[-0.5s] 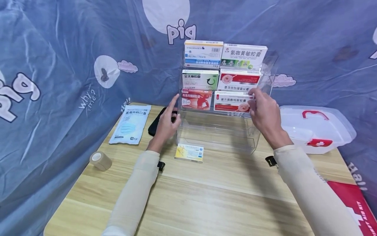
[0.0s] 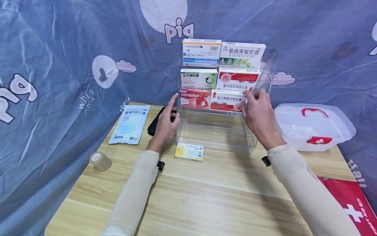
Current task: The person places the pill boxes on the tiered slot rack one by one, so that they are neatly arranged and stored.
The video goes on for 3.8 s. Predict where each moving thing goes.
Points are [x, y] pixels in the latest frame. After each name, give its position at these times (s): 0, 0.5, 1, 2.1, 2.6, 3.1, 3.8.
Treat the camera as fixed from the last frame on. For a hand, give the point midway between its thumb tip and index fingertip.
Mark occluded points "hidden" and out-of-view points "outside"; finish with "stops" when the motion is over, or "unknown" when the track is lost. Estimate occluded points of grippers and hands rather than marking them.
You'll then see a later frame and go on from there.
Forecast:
small yellow and white pill box: [189, 152] [189, 152] [189, 152] [215, 166] [228, 117] [216, 122] [193, 120]
right hand: [249, 96] [240, 106] [205, 158] [230, 163] [246, 118] [232, 119] [208, 118]

